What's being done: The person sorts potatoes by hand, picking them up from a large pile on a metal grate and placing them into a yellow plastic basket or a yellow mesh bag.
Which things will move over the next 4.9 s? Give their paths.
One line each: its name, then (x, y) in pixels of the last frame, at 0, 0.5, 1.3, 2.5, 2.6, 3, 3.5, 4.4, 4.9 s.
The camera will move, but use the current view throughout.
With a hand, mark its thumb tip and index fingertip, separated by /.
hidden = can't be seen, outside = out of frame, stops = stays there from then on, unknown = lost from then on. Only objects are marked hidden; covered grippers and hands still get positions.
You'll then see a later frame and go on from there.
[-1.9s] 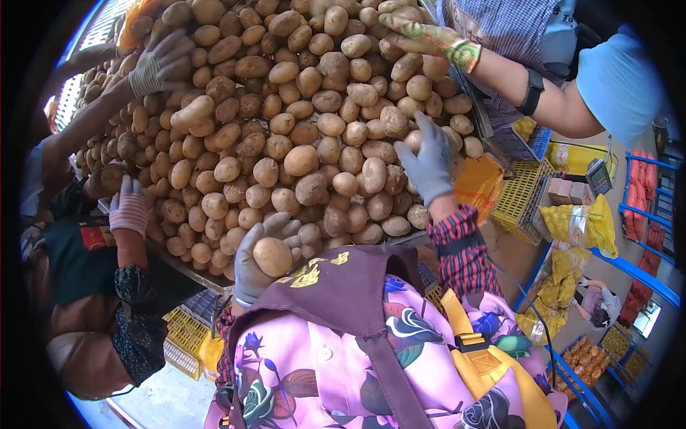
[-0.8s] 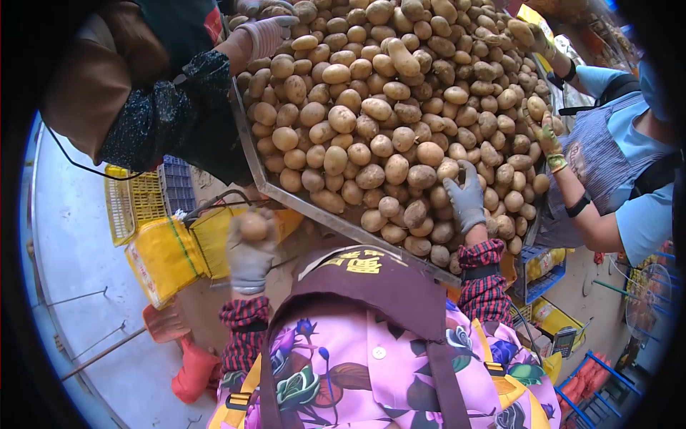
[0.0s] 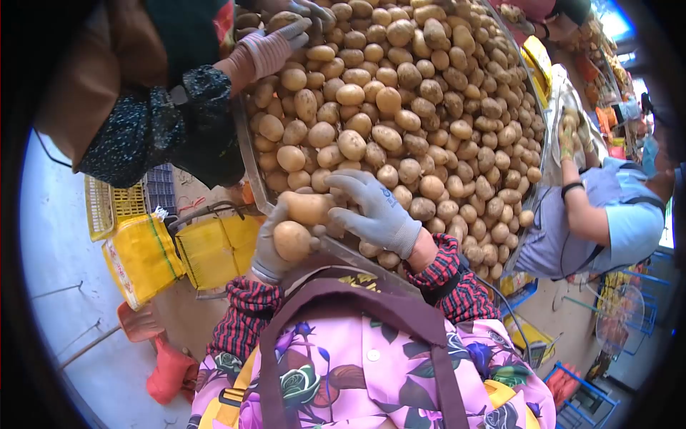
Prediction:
small round potato: hidden (376, 245) (379, 245) (319, 282) (323, 280) (321, 282) (324, 281) (356, 243) (359, 245)
oval potato: hidden hidden (461, 237) (342, 262) (346, 261) (343, 259) (342, 256) (373, 219) (372, 221)
left hand: (278, 205)/(303, 187) (189, 246)/(199, 245) (383, 241)/(387, 226) (328, 250)/(351, 243) (333, 249)/(355, 243) (331, 249)/(355, 242) (325, 248)/(355, 239) (357, 206)/(390, 207) (357, 207)/(393, 206)
right hand: (341, 209)/(339, 177) (448, 244)/(451, 232) (470, 225)/(481, 212) (415, 233)/(432, 220) (410, 223)/(429, 216) (457, 204)/(463, 199) (416, 219)/(421, 205) (421, 218)/(426, 210) (418, 224)/(422, 212)

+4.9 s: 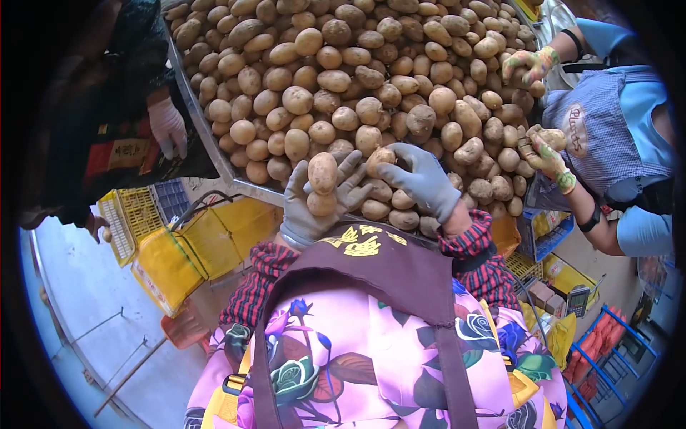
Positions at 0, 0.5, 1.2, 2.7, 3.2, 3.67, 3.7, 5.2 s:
small round potato: (320, 203) (232, 260) (272, 244) hidden hidden hidden hidden hidden
oval potato: (323, 173) (217, 244) (282, 218) hidden hidden hidden hidden hidden
small tan potato: (381, 162) (234, 237) (304, 233) hidden hidden hidden hidden hidden
large rough potato: (420, 120) (419, 124) (419, 221) (393, 409) (398, 357) (369, 283) (364, 275) hidden
left hand: (299, 162)/(345, 150) (204, 247)/(215, 228) (265, 197)/(302, 208) (402, 401)/(398, 405) (405, 340)/(411, 351) (362, 257)/(385, 266) (352, 249)/(376, 259) (306, 160)/(292, 128)
right hand: (380, 164)/(388, 150) (418, 134)/(411, 110) (440, 241)/(446, 191) (385, 405)/(410, 410) (429, 355)/(425, 338) (412, 279)/(393, 255) (405, 272)/(391, 252) (324, 155)/(323, 126)

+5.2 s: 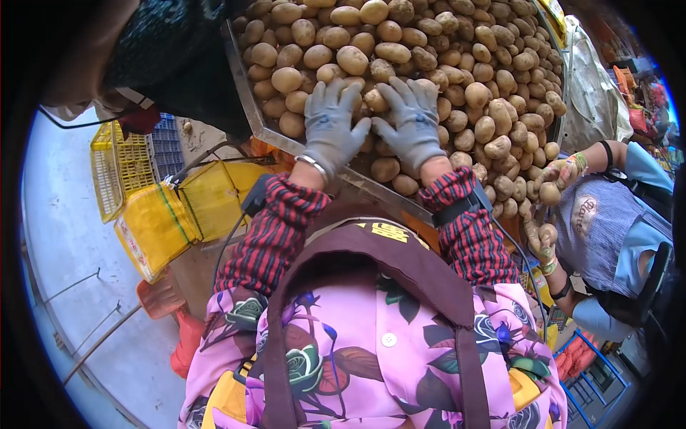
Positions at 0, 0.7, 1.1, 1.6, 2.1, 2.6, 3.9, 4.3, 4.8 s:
smooth egg-shaped potato: hidden hidden hidden (345, 150) (324, 174) (344, 156) (324, 169) (292, 161) (253, 206)
round sprouted potato: hidden hidden (463, 129) (449, 140) (345, 143) (357, 119) (339, 128) (295, 118) (246, 167)
tan potato: hidden hidden hidden (460, 121) (460, 121) (447, 123) (359, 158) (321, 143) (273, 188)
pale oval potato: hidden hidden hidden hidden hidden hidden (383, 133) (338, 109) (282, 150)
left hand: (361, 120)/(356, 84) (346, 104)/(358, 78) (346, 109)/(359, 95) (342, 117)/(371, 116) (324, 124)/(364, 129) (330, 101)/(378, 106) (315, 109)/(380, 112) (270, 106)/(325, 88) (219, 160)/(270, 133)
right hand: (378, 119)/(384, 90) (393, 100)/(398, 79) (465, 127)/(467, 119) (450, 144)/(449, 131) (401, 155)/(398, 125) (439, 130)/(444, 108) (416, 141)/(423, 125) (423, 145)/(419, 125) (397, 128)/(402, 104)

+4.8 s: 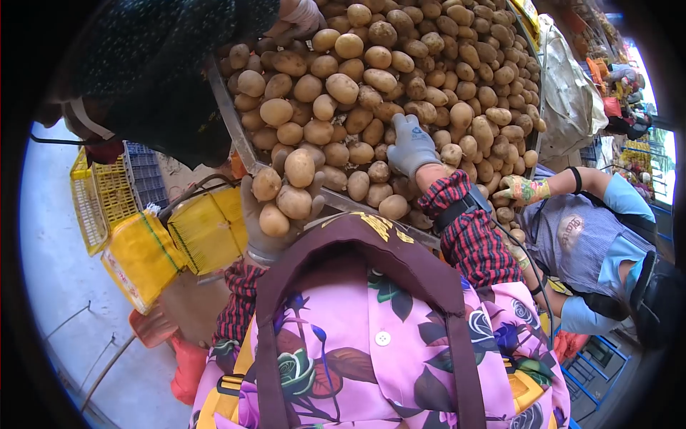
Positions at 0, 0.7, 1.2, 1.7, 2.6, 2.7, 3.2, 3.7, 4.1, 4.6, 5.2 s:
smooth egg-shaped potato: (274, 219) (293, 227) (395, 298) (412, 348) hidden hidden hidden hidden hidden hidden hidden
round sprouted potato: (267, 183) (301, 191) (418, 281) (427, 342) hidden hidden hidden hidden hidden hidden hidden
tan potato: (295, 202) (320, 219) (411, 304) (419, 357) hidden hidden hidden hidden hidden hidden hidden
pale oval potato: (300, 167) (339, 191) (431, 294) (426, 355) hidden hidden hidden hidden hidden hidden hidden
small rough potato: (421, 112) (432, 164) (426, 328) hidden hidden hidden hidden hidden hidden hidden hidden
small smooth potato: hidden (435, 198) (414, 340) hidden hidden hidden hidden hidden hidden hidden hidden
left hand: (241, 176)/(288, 152) (279, 172)/(335, 169) (425, 266)/(436, 277) (436, 330)/(433, 348) (424, 369)/(414, 376) (422, 364)/(421, 365) (223, 270)/(235, 270) (172, 244)/(186, 233) (365, 202)/(364, 185) (389, 166)/(403, 139) (394, 166)/(399, 141)
right hand: (393, 146)/(396, 125) (437, 169)/(432, 153) (433, 332)/(426, 316) (410, 369)/(411, 364) (401, 378)/(412, 378) (398, 365)/(412, 361) (379, 306)/(381, 293) (379, 288)/(382, 274) (400, 222)/(412, 202) (442, 146)/(462, 127) (441, 169)/(445, 155)

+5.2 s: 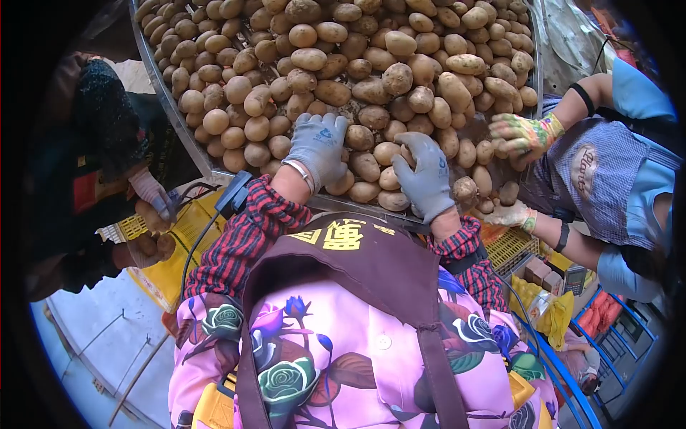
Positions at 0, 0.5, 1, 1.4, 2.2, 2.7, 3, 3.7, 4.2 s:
small brown potato: hidden (301, 134) (277, 225) (267, 212) (246, 196) (246, 191) (211, 207) (213, 241) (217, 250)
rough brown potato: hidden (334, 154) (330, 155) (270, 182) (245, 171) (251, 165) (207, 184) (202, 221) (205, 231)
oval potato: hidden hidden hidden hidden (269, 182) (273, 182) (232, 189) (226, 218) (229, 228)
scuffed potato: hidden hidden hidden hidden (306, 90) (280, 151) (227, 160) (212, 194) (214, 203)
left hand: (339, 160)/(340, 128) (311, 141)/(309, 131) (270, 200)/(286, 182) (247, 182)/(280, 163) (220, 164)/(258, 142) (226, 153)/(275, 134) (185, 183)/(217, 151) (184, 227)/(199, 191) (189, 236)/(200, 201)
right hand: (394, 156)/(397, 136) (353, 154)/(350, 127) (336, 167)/(335, 141) (337, 131)/(321, 112) (305, 106)/(303, 77) (340, 71)/(350, 56) (274, 121)/(270, 107) (295, 99)/(293, 91) (302, 114)/(290, 96)

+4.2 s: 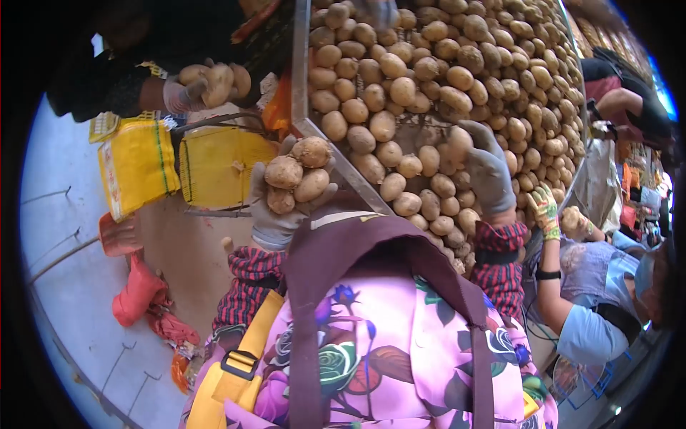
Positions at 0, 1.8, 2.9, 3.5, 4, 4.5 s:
smooth oblong potato: hidden hidden (431, 169) (443, 133) (432, 117) (370, 133)
small round potato: hidden hidden hidden (471, 118) (440, 96) (379, 108)
brown oval potato: hidden hidden hidden hidden (464, 112) (402, 130)
left hand: (255, 163)/(294, 138) (324, 384)/(315, 381) (420, 141)/(436, 155) (466, 108)/(467, 112) (426, 76)/(462, 93) (356, 90)/(396, 100)
right hand: (461, 149)/(452, 125) (280, 371)/(281, 367) (453, 163)/(459, 147) (487, 108)/(489, 95) (477, 110)/(478, 93) (454, 141)/(461, 121)

